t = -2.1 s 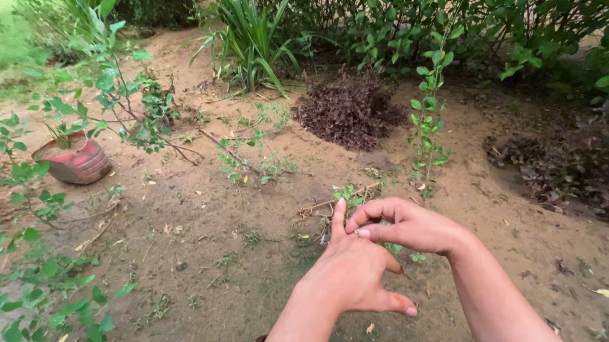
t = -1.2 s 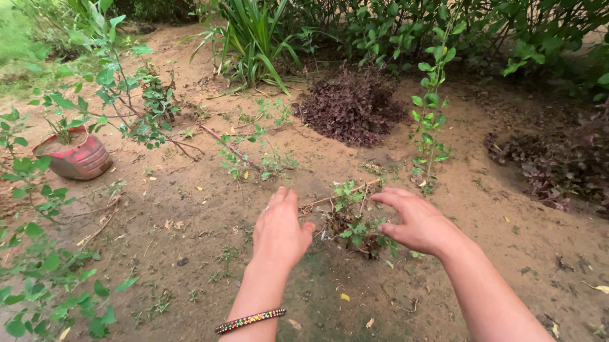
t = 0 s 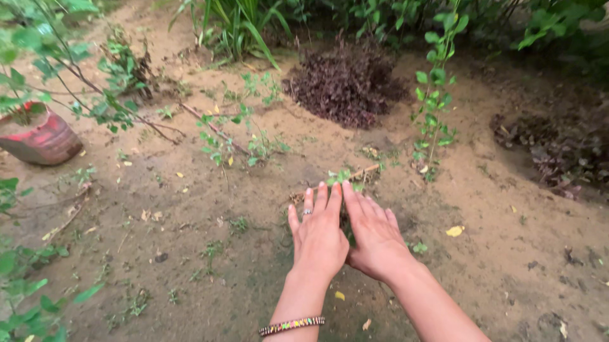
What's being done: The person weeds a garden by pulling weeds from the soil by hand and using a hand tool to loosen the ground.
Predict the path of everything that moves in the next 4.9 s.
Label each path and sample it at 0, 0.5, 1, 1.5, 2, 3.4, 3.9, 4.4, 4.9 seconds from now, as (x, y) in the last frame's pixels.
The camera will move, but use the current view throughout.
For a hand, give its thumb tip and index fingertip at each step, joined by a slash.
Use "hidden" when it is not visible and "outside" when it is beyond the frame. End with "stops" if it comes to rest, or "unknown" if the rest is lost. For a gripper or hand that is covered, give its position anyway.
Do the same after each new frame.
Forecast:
left hand: (330, 228)/(333, 183) (325, 234)/(326, 205) (331, 233)/(313, 199) (341, 233)/(337, 224) (343, 228)/(339, 226) (302, 220)/(303, 243) (340, 243)/(334, 244) (332, 246)/(336, 254) (329, 233)/(333, 240)
right hand: (345, 249)/(349, 182) (379, 216)/(376, 205) (373, 234)/(373, 228) (352, 239)/(362, 234) (346, 238)/(354, 235) (343, 263)/(354, 274) (352, 255)/(348, 242) (359, 256)/(347, 245) (351, 247)/(346, 247)

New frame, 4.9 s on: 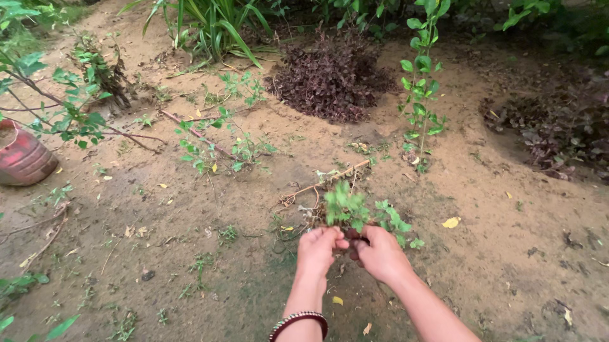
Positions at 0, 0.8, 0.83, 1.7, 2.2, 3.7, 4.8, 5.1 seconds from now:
left hand: (335, 230)/(340, 237) (324, 241)/(317, 257) (324, 241)/(317, 256) (324, 217)/(321, 186) (318, 203)/(317, 205) (376, 329)/(380, 304) outside outside
right hand: (358, 243)/(353, 243) (342, 235)/(347, 231) (342, 235)/(345, 236) (351, 212)/(336, 182) (353, 227)/(341, 201) outside/(429, 335) outside outside

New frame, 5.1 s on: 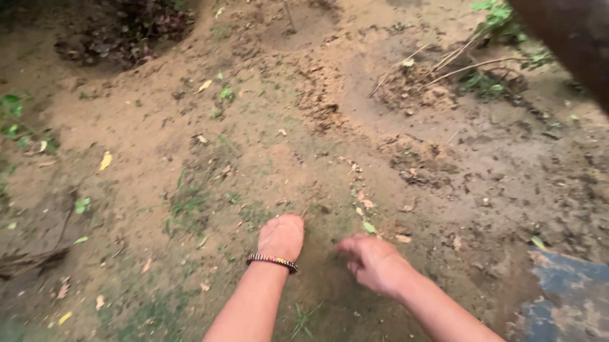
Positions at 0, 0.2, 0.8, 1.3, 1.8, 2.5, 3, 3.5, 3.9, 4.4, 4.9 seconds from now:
small bunch of green grassy weeds: (304, 320) (304, 320) (309, 307) (307, 296) (347, 249) (520, 293) outside outside outside outside outside
left hand: (293, 225)/(294, 229) (299, 242)/(294, 242) (273, 313)/(269, 305) outside (296, 251)/(297, 231) (489, 278)/(484, 286) outside/(608, 313) outside outside outside outside
right hand: (356, 265)/(339, 247) (326, 325)/(306, 301) (328, 318)/(328, 308) (305, 305)/(320, 297) (339, 257)/(336, 247) (509, 295)/(523, 271) outside outside outside outside outside

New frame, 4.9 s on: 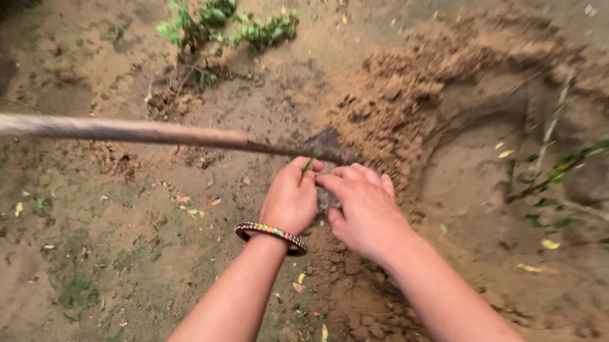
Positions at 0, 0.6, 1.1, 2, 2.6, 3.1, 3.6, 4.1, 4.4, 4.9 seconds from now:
long-handled hoe with blue metal blade: (233, 141) (233, 141) (233, 141) (203, 136) (237, 142) (247, 123) (218, 73) (209, 72) (216, 73) (197, 77)
small bunch of green grassy weeds: (307, 171) hidden hidden (184, 158) (245, 227) (255, 189) (223, 122) (201, 67) (201, 80) hidden
left hand: (310, 174)/(318, 170) (233, 114)/(223, 116) (201, 129)/(198, 123) (180, 123)/(172, 152) (236, 184)/(220, 178) (247, 160)/(236, 134) (213, 85)/(196, 69) (177, 34)/(164, 28) (195, 37)/(184, 33) outside
right hand: (335, 214)/(322, 180) (284, 136)/(272, 106) (256, 111)/(238, 71) (254, 170)/(243, 160) (261, 153)/(238, 138) (233, 130)/(259, 102) (192, 75)/(212, 39) (211, 10)/outside outside outside

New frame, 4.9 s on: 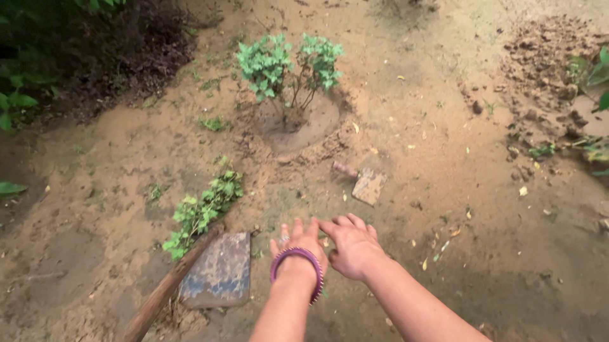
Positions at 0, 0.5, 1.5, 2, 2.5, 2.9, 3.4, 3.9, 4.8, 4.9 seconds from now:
long-handled hoe with blue metal blade: (190, 261) (190, 261) (190, 261) (190, 261) (240, 324) (264, 247) (330, 156) (403, 125) (430, 139) (430, 139)
small hand trowel with wooden handle: (363, 181) (363, 181) (389, 157) (288, 227) (256, 228) (288, 211) (368, 130) (355, 146) (327, 182) (310, 199)
small bunch of green grassy weeds: hidden hidden (353, 135) hidden hidden hidden hidden hidden (323, 198) (310, 219)
left hand: (316, 245)/(311, 217) (349, 181)/(343, 163) (356, 139)/(348, 146) (242, 203)/(237, 212) (231, 239)/(223, 246) (271, 220)/(258, 228) (346, 141)/(346, 129) (464, 120)/(458, 122) (312, 211)/(311, 205) (305, 230)/(304, 225)
right hand: (335, 257)/(319, 221) (357, 186)/(350, 164) (358, 153)/(358, 146) (259, 210)/(261, 207) (236, 236)/(252, 228) (271, 218)/(289, 211) (353, 130)/(358, 132) (455, 133)/(460, 137) (335, 168)/(338, 171) (315, 185)/(317, 185)

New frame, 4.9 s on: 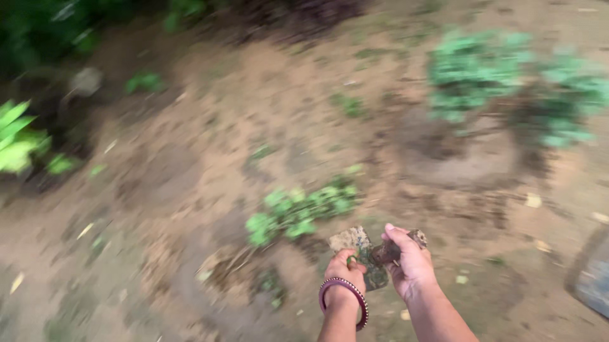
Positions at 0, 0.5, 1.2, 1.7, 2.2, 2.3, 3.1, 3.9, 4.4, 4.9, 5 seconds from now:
small hand trowel with wooden handle: (373, 255) (312, 258) (281, 301) stops
small bunch of green grassy weeds: (362, 266) (296, 287) (300, 302) (300, 302) (300, 302) (300, 302) hidden hidden hidden hidden hidden
leafy green plant with long stems: (297, 212) (297, 212) (297, 212) (297, 212) (297, 212) (308, 228) (121, 299) (163, 281) (131, 304) (140, 303) (143, 299)
thin dry twig: hidden hidden hidden (283, 279) (317, 223) (324, 225) hidden hidden hidden hidden hidden
left hand: (352, 263)/(355, 255) (298, 301)/(301, 302) (294, 258)/(295, 252) (273, 289)/(275, 284) (284, 262)/(259, 235) (281, 256)/(266, 234) (183, 275)/(191, 269) (230, 271)/(232, 271) (207, 278)/(220, 280) (217, 277)/(225, 273) (218, 276)/(226, 271)
right hand: (391, 230)/(394, 230) (309, 255)/(317, 262) (324, 234)/(331, 226) (297, 274)/(286, 245) (314, 237)/(326, 251) (319, 246)/(328, 258) (273, 280)/(280, 270) (223, 257)/(229, 258) (264, 275)/(270, 260) (239, 289)/(245, 266) (245, 283)/(242, 274)

